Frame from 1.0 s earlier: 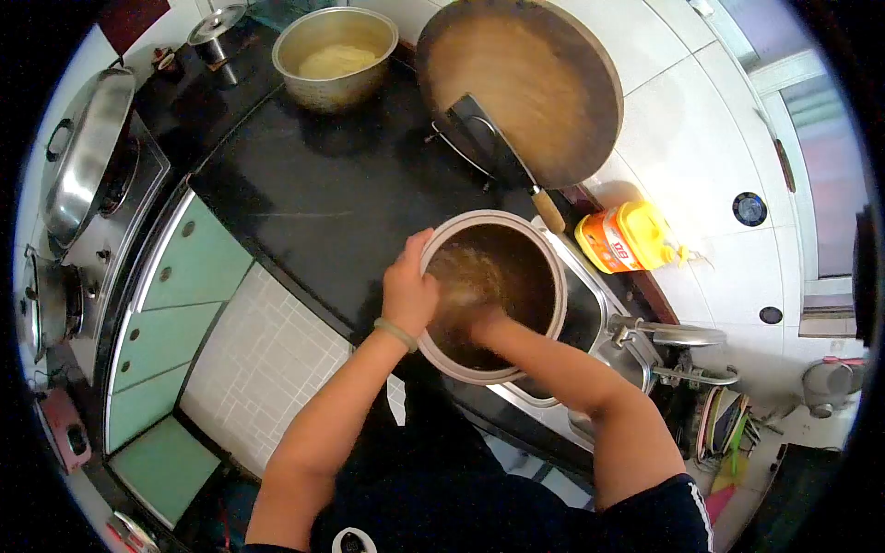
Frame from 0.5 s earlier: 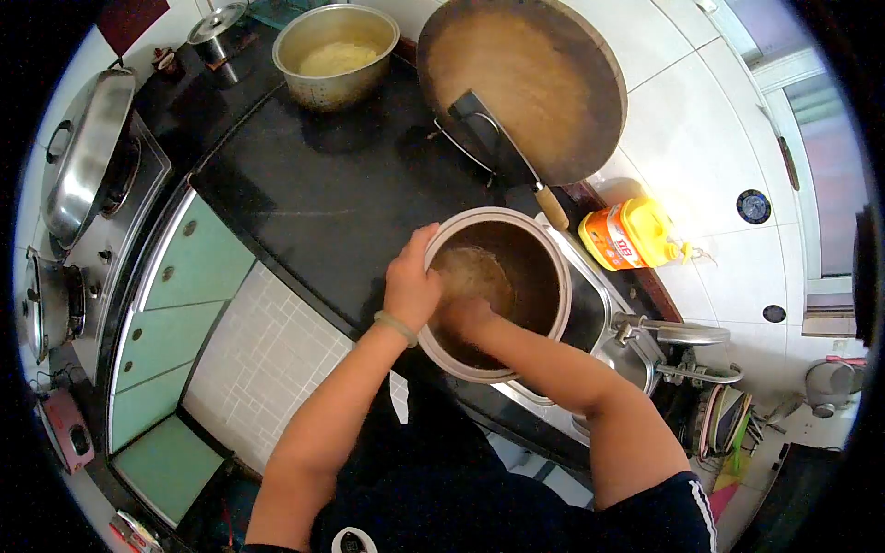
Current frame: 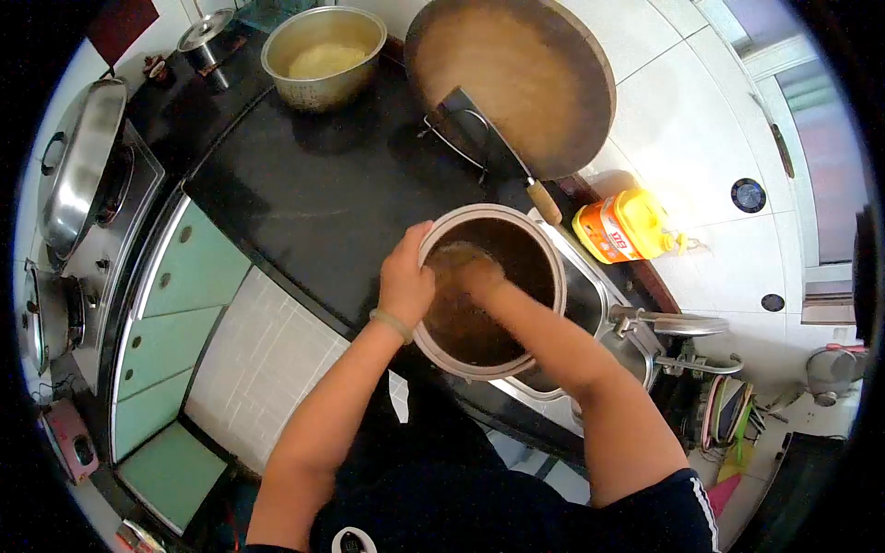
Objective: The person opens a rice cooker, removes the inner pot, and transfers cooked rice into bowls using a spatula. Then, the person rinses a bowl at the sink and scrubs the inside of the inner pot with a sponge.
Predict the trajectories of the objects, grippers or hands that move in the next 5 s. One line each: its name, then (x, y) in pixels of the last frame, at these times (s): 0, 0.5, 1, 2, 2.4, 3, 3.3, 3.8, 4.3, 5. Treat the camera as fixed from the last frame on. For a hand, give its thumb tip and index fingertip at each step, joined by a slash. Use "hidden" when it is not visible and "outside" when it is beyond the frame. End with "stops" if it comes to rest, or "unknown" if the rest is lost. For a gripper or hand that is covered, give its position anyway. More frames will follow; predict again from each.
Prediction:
rice cooker inner pot: (487, 292) (491, 289) (497, 294) (508, 303) (556, 318) (557, 339) (519, 329) (543, 341) (533, 321) (556, 340)
yellow-brown sponge: (460, 264) (453, 260) (449, 271) (584, 369) (551, 375) (605, 389) (596, 371) (633, 345) (630, 387) (686, 389)
left hand: (420, 264)/(429, 224) (422, 264)/(428, 222) (430, 244)/(434, 228) (465, 349)/(462, 332) (528, 374)/(554, 333) (519, 399)/(512, 359) (482, 401)/(472, 367) (504, 396)/(504, 377) (497, 364)/(495, 353) (531, 393)/(523, 373)
right hand: (454, 285)/(456, 280) (442, 276)/(447, 272) (451, 282)/(451, 275) (574, 367)/(578, 357) (541, 372)/(546, 334) (586, 388)/(599, 346) (571, 372)/(579, 343) (619, 341)/(643, 329) (627, 377)/(624, 372) (609, 326)/(608, 312)

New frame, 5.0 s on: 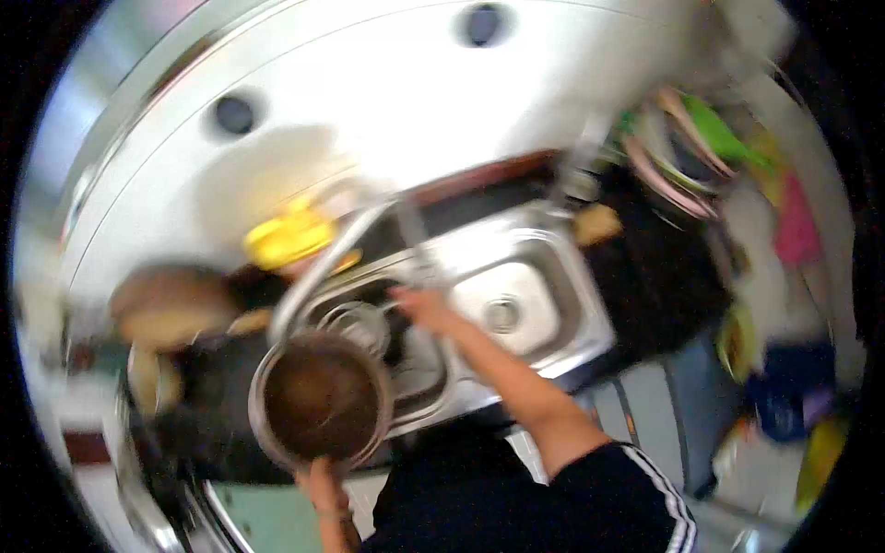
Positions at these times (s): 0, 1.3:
rice cooker inner pot: (321, 401) outside
left hand: (322, 459)/(310, 449) outside
right hand: (399, 311)/(392, 297) (412, 419)/(408, 414)

